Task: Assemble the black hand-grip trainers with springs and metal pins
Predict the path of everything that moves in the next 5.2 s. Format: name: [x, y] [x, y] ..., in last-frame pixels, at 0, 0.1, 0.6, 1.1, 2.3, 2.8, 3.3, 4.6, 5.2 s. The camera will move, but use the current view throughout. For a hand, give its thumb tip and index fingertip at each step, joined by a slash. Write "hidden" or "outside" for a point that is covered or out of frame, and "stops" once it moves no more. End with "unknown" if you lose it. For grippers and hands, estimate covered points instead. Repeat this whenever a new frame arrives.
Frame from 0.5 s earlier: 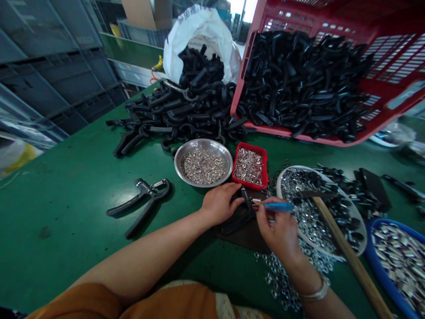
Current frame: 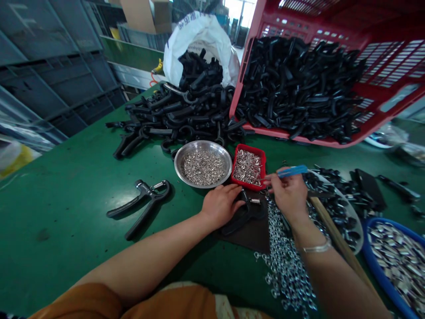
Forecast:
blue-handled screwdriver: [288, 173] [272, 166] [253, 163] stops
black hand-grip trainer: [242, 215] [244, 215] [239, 212] [239, 212] [242, 217] [240, 223] [238, 226] [242, 216] [244, 217]
left hand: [245, 203]/[243, 188] [244, 198]/[242, 186] [214, 175]/[211, 173] [211, 169]/[211, 169] [244, 199]/[243, 198] [241, 208]/[242, 206] [237, 211]/[238, 211] [237, 200]/[237, 199] [245, 207]/[244, 204]
right hand: [269, 175]/[273, 172] [264, 172]/[267, 171] [220, 167]/[219, 168] [224, 169]/[224, 170] [267, 206]/[264, 203] [261, 217]/[261, 211] [261, 216]/[254, 208] [270, 204]/[261, 202] [264, 207]/[262, 207]

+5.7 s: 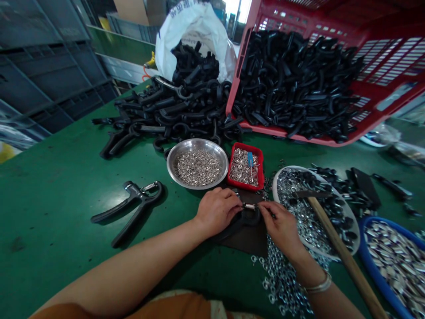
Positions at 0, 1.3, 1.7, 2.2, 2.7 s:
black hand-grip trainer: [240, 219] [231, 228] [231, 228] [231, 222] [229, 220]
left hand: [242, 208]/[240, 206] [248, 204]/[244, 214] [248, 203]/[243, 218] [231, 199]/[236, 199] [230, 204]/[230, 203]
right hand: [262, 206]/[258, 206] [249, 210]/[247, 206] [247, 211]/[245, 210] [247, 214]/[244, 212] [248, 219]/[244, 215]

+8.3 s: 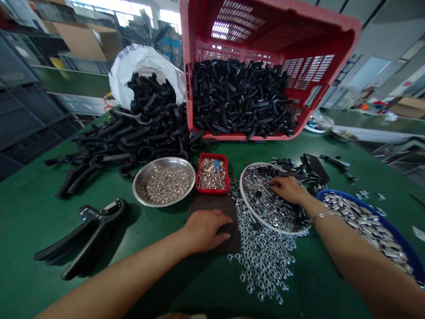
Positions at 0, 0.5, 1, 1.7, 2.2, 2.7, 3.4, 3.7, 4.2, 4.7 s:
silver coil spring: hidden hidden hidden hidden hidden hidden [366, 215] [362, 211] [299, 211] [283, 205]
silver coil spring: hidden hidden hidden hidden hidden hidden hidden hidden [289, 219] [275, 208]
small metal eyelet connector: hidden hidden hidden hidden hidden hidden hidden [258, 237] [260, 226] [261, 216]
left hand: [228, 235]/[231, 222] [245, 215]/[245, 211] [261, 234]/[264, 228] [252, 225]/[258, 222] [263, 255]/[263, 246] [262, 249]/[261, 242] [264, 242]/[264, 240] [269, 243]/[267, 241] [274, 211]/[275, 207] [267, 199]/[269, 211]
right hand: [272, 185]/[270, 184] [259, 211]/[252, 205] [311, 208]/[306, 207] [331, 223]/[329, 213] [323, 215]/[323, 214] [349, 208]/[345, 206] [352, 210]/[356, 207] [360, 209]/[363, 208] [302, 217]/[304, 207] [286, 210]/[293, 206]

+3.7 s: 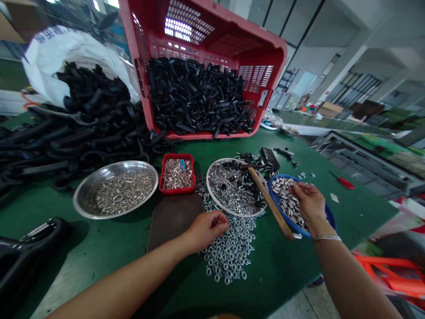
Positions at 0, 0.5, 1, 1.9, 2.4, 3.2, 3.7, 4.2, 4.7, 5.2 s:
silver coil spring: [295, 187] [248, 194] [237, 192] [228, 190] [228, 190] [223, 204] [226, 203] [227, 205] [225, 206] [230, 202]
silver coil spring: hidden [242, 202] [231, 196] [223, 195] [222, 194] [219, 202] [218, 199] [220, 204] [217, 208] [211, 205]
small metal eyelet connector: [220, 224] [220, 215] [220, 205] hidden hidden hidden hidden hidden hidden hidden
left hand: [228, 227]/[227, 226] [230, 199]/[232, 195] [224, 189]/[227, 199] [212, 176]/[214, 197] [221, 184]/[220, 192] [222, 188]/[219, 198] [226, 197]/[224, 204] [222, 195]/[216, 200] [222, 197]/[218, 203] [216, 186]/[206, 196]
right hand: [293, 185]/[296, 185] [250, 198]/[252, 190] [239, 196]/[244, 191] [232, 190]/[234, 188] [232, 194]/[236, 194] [225, 211]/[225, 203] [229, 210]/[231, 201] [229, 209]/[227, 202] [226, 214]/[227, 205] [230, 208]/[230, 199]

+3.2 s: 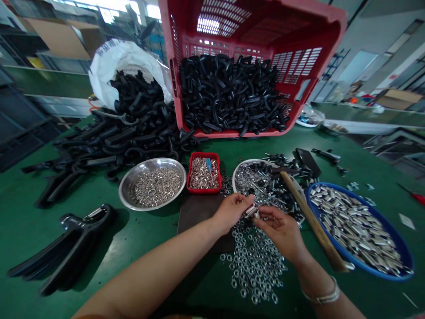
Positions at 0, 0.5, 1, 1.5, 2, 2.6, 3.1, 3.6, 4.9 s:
silver coil spring: [254, 213] [260, 213] [260, 215] [258, 216] [264, 212] [264, 204] [262, 206] [269, 210] [213, 210]
left hand: [254, 194]/[249, 204] [262, 207]/[257, 213] [255, 203]/[247, 207] [255, 205]/[249, 211] [248, 192]/[236, 201] [262, 184]/[254, 197] [252, 187]/[247, 197] [259, 190]/[253, 200] [200, 214]/[202, 206]
right hand: [257, 221]/[257, 212] [263, 222]/[265, 211] [263, 220]/[260, 212] [259, 225]/[261, 216] [264, 219]/[264, 209] [259, 207]/[257, 201] [259, 205]/[263, 220] [265, 211]/[266, 221] [215, 208]/[217, 202]

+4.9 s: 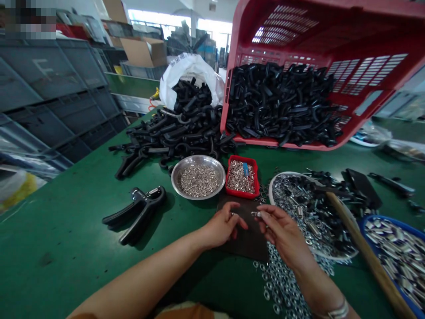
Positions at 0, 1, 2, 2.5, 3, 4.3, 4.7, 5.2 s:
silver coil spring: [257, 214] [248, 211] hidden hidden hidden [257, 195] [258, 202] [253, 207]
small metal eyelet connector: [234, 214] [239, 213] hidden hidden hidden [250, 201] [250, 207] [249, 213]
black plastic grip handle: hidden hidden [228, 136] [228, 133] [228, 130] [242, 223] [239, 228] [239, 234]
left hand: [240, 215]/[241, 208] [243, 215]/[244, 203] [223, 146]/[223, 145] [233, 142]/[234, 143] [218, 129]/[217, 123] [237, 189]/[250, 209] [238, 193]/[249, 213] [238, 197]/[251, 221]
right hand: [261, 213]/[260, 208] [252, 211]/[250, 208] unknown

